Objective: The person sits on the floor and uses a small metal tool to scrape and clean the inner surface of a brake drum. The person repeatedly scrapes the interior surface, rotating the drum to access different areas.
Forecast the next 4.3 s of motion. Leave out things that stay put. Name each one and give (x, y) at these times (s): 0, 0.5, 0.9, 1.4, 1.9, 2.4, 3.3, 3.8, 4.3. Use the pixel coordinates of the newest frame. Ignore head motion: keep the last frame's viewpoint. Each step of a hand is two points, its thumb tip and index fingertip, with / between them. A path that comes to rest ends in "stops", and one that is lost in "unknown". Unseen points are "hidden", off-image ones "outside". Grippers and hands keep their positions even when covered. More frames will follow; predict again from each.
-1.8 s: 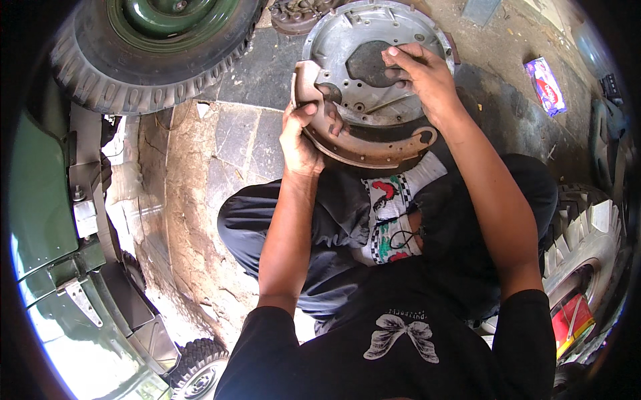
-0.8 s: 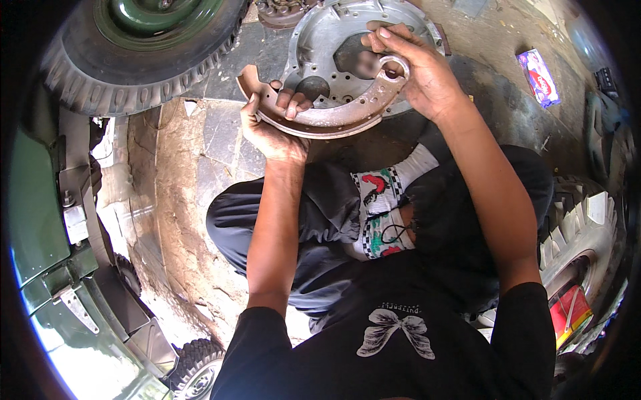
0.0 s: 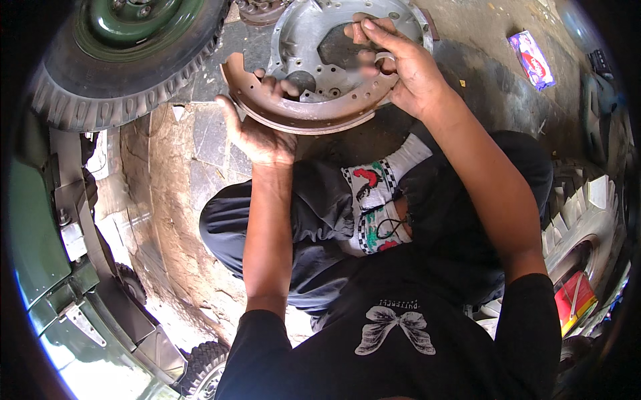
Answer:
rusty curved brake shoe: (311, 117) (319, 121) (330, 117) (327, 126) (319, 129) (307, 130) stops
small folded piece of sandpaper: (375, 26) (358, 38) (380, 32) (384, 63) (369, 69) (356, 72) (353, 77) (348, 81) (354, 80)
left hand: (206, 105)/(245, 63) (255, 82)/(274, 75) (283, 78)/(278, 74) (272, 82)/(276, 80) (264, 86)/(269, 85) (254, 89)/(258, 88) (261, 80)/(257, 82) (257, 79)/(261, 100) (266, 72)/(260, 93)
right hand: (366, 22)/(354, 25) (343, 46)/(332, 48) (367, 30)/(360, 35) (369, 59)/(368, 66) (350, 70)/(351, 71) (339, 78)/(342, 76) (339, 85)/(346, 82) (335, 93)/(343, 86) (340, 92)/(346, 86)

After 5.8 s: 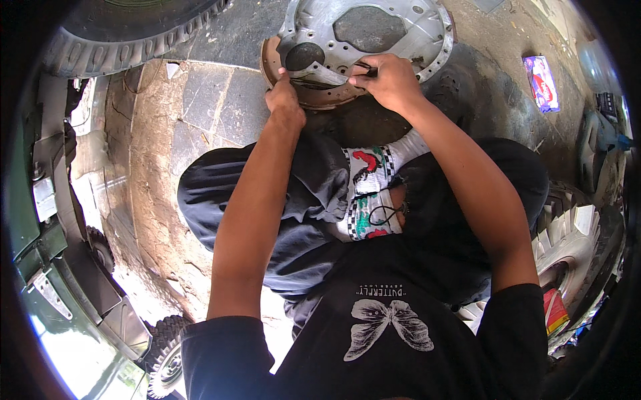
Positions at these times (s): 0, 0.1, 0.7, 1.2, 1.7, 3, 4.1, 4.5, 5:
rusty curved brake shoe: (306, 98) (305, 99) (313, 98) (317, 96) stops
small folded piece of sandpaper: (363, 69) (361, 71) (366, 77) (359, 73) (365, 76) (368, 79) (380, 50) (387, 71) (382, 81)
right hand: (351, 80)/(357, 70) (347, 83)/(354, 71) (348, 86)/(365, 77) (341, 78)/(356, 74) (345, 80)/(365, 76) (350, 86)/(368, 81) (357, 56)/(364, 52) (370, 79)/(378, 73) (366, 82)/(379, 78)

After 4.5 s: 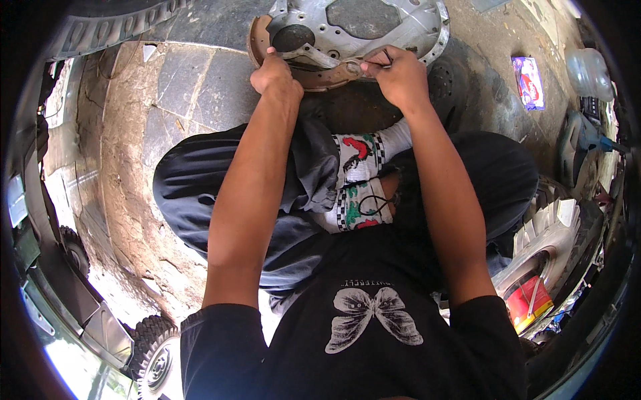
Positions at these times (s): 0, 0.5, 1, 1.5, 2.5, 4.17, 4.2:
small folded piece of sandpaper: (380, 59) (374, 69) stops

